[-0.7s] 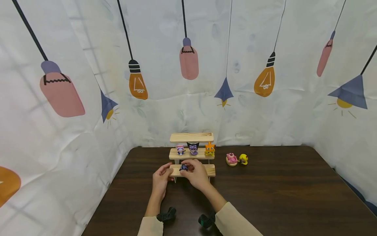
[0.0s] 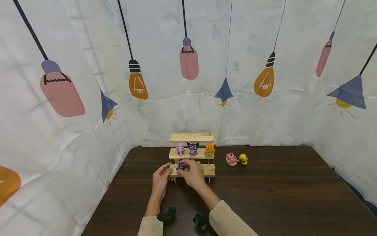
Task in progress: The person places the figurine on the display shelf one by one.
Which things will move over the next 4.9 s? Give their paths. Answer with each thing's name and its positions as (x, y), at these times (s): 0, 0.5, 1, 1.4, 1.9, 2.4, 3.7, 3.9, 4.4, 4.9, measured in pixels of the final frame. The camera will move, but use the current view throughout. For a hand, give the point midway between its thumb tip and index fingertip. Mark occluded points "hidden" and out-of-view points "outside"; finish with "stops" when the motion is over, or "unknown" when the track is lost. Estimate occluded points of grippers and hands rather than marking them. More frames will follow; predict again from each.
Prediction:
right hand: (171, 168) (171, 168) (172, 168) (178, 171) (191, 174) (218, 165) (239, 158) stops

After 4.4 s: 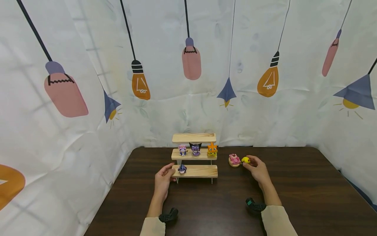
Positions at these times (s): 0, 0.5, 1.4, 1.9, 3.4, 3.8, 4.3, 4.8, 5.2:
yellow figurine: (246, 161) (246, 161) (245, 156) (241, 156) (220, 160) (205, 168) (198, 168) (194, 166) (193, 166)
right hand: (241, 161) (241, 160) (241, 154) (236, 155) (212, 161) (198, 168) (192, 169) (186, 166) (186, 167)

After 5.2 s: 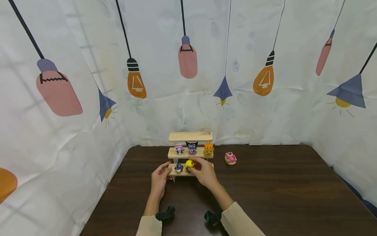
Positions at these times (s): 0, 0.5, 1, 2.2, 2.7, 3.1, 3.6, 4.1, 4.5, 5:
right hand: (182, 165) (190, 170) (213, 173) (230, 159) (226, 158) (224, 159) (224, 159) (224, 158) (225, 159) (226, 162)

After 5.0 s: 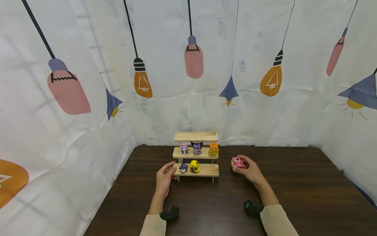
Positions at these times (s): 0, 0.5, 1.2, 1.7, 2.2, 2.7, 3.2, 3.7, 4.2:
pink bear figurine: (237, 163) (237, 164) (229, 162) (223, 164) (217, 167) (214, 168) stops
right hand: (231, 163) (230, 165) (223, 162) (216, 166) (209, 168) (206, 170) stops

